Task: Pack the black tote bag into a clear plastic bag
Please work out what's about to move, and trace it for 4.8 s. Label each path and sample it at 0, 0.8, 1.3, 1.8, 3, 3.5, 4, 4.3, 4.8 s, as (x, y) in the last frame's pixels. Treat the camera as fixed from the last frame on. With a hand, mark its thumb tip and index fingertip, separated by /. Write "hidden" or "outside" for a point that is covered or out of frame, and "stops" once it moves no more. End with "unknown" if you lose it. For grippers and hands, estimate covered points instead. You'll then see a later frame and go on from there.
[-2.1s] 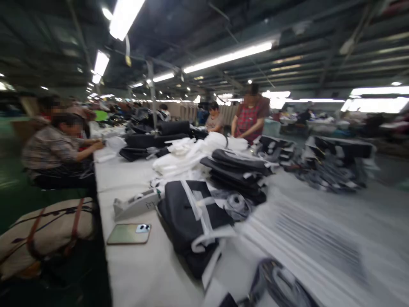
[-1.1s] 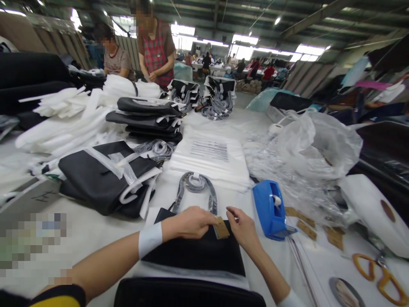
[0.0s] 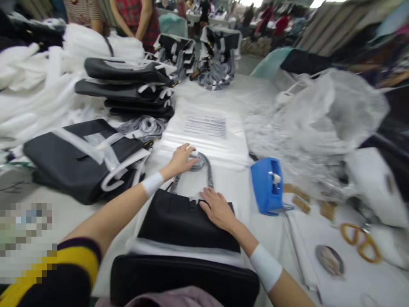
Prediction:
black tote bag: (189, 235) (188, 216) (188, 216) (190, 226) (188, 251) (185, 257) (174, 191) stops
small clear plastic packet: hidden hidden (298, 167) (299, 166) (192, 240) (192, 240) (192, 240) hidden hidden
right hand: (202, 203)/(200, 193) (313, 170)/(306, 168) (291, 164)/(288, 167) (317, 153)/(302, 160) (233, 266)/(234, 255) (229, 272)/(233, 262) (228, 174)/(225, 176) (218, 156)/(214, 157) (216, 152)/(215, 156)

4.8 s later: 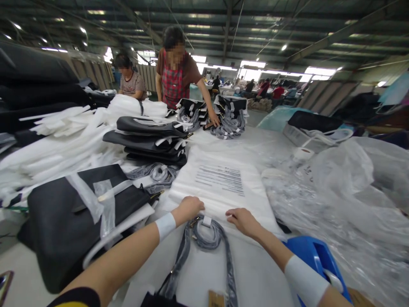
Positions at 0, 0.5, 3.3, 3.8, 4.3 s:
clear plastic bag with printed text: (219, 185) (220, 184) (227, 178) (235, 195) (222, 185)
left hand: (204, 207)/(200, 209) (203, 193)/(204, 193) (216, 201)/(209, 209) (227, 217)/(225, 201) (207, 188)/(204, 193)
right hand: (229, 218)/(228, 222) (229, 209)/(229, 215) unknown

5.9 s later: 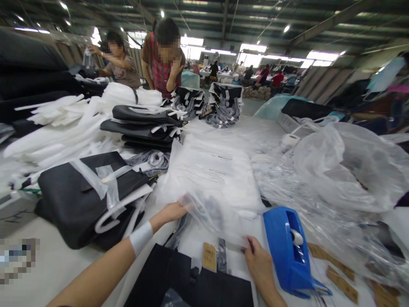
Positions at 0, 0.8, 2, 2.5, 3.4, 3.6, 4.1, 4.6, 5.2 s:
clear plastic bag with printed text: (214, 196) (204, 206) (195, 216) (196, 233) (195, 253) (191, 275) (189, 294) (186, 285) (185, 263)
left hand: (192, 202)/(190, 201) (151, 240)/(151, 240) (126, 247)/(127, 242) (120, 294)/outside (123, 295)/(132, 283) (112, 289)/(120, 273) outside outside outside
right hand: (246, 242)/(242, 239) (258, 285)/(257, 288) (250, 274)/(248, 278) outside outside outside outside outside outside

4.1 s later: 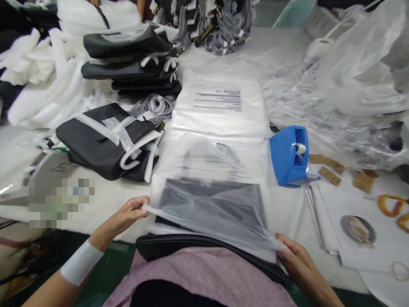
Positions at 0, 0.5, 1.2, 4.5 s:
clear plastic bag with printed text: (213, 192) (210, 189) (207, 180) (208, 179)
left hand: (146, 216)/(144, 215) (152, 223)/(147, 233) (149, 213)/(155, 207) (155, 209)/(152, 217)
right hand: (273, 249)/(274, 255) (263, 235)/(266, 240) (261, 225)/(252, 212) (268, 209)/(265, 205)

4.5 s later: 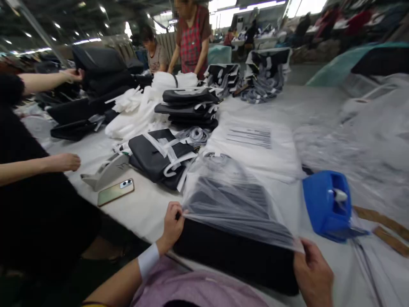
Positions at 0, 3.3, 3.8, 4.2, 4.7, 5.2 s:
black tote bag: (233, 226) (233, 226) (225, 243) (229, 226) (232, 210) (225, 224)
clear plastic bag with printed text: (233, 200) (232, 214) (227, 228) (229, 217) (232, 204) (226, 215)
left hand: (182, 215)/(179, 222) (176, 223)/(166, 232) (172, 250)/(173, 246) unknown

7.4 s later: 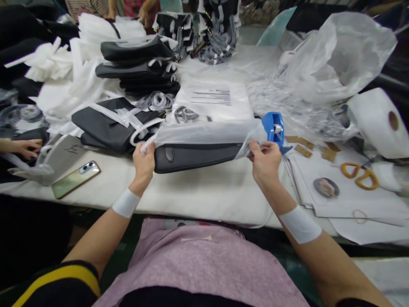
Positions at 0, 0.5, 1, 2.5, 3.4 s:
clear plastic bag with printed text: (203, 135) (198, 127) (206, 144) (201, 156) (201, 155)
left hand: (152, 141)/(151, 147) (157, 155)/(153, 152) (158, 157)/(156, 160) (152, 183)/(152, 183) (177, 170)/(183, 157)
right hand: (251, 140)/(259, 143) (245, 127)/(253, 128) (208, 189)/(206, 186) (194, 179)/(190, 164) (255, 201)/(240, 189)

